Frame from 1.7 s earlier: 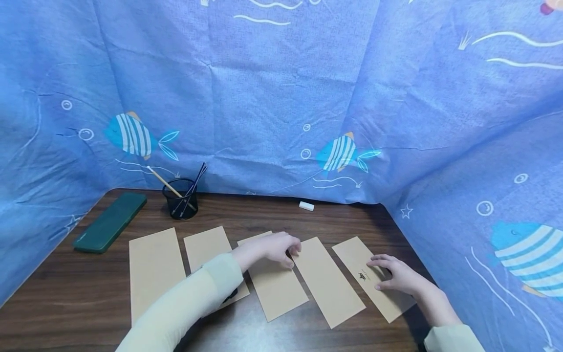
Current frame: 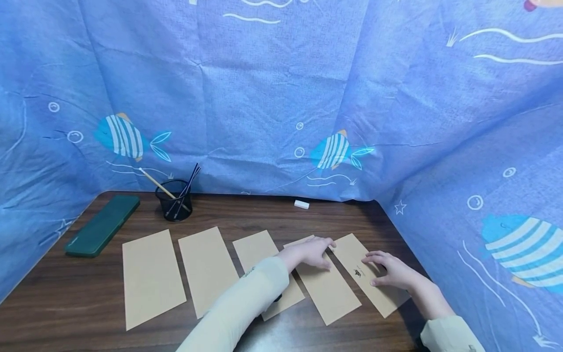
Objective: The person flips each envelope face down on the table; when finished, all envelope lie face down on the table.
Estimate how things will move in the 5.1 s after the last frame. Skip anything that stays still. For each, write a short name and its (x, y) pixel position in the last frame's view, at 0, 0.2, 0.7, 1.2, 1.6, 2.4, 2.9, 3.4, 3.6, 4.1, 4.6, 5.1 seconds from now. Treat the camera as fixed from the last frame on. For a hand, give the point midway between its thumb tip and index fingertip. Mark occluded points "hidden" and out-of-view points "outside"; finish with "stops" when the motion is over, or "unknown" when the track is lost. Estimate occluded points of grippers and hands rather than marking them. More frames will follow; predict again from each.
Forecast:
left hand: (335, 259) (337, 255) (339, 256) (340, 253) (339, 243) (341, 227) (334, 231) (336, 233) (335, 235) (333, 246) (334, 270) (334, 274)
right hand: (368, 274) (369, 275) (366, 277) (367, 272) (366, 267) (372, 255) (375, 249) (373, 254) (373, 253) (375, 254) (373, 258) (375, 269)

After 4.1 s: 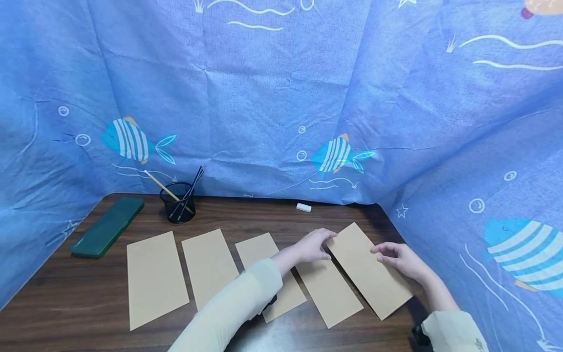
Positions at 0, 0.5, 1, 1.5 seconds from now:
left hand: (335, 248) (336, 272) stops
right hand: (377, 257) (375, 260) (377, 272) (378, 274)

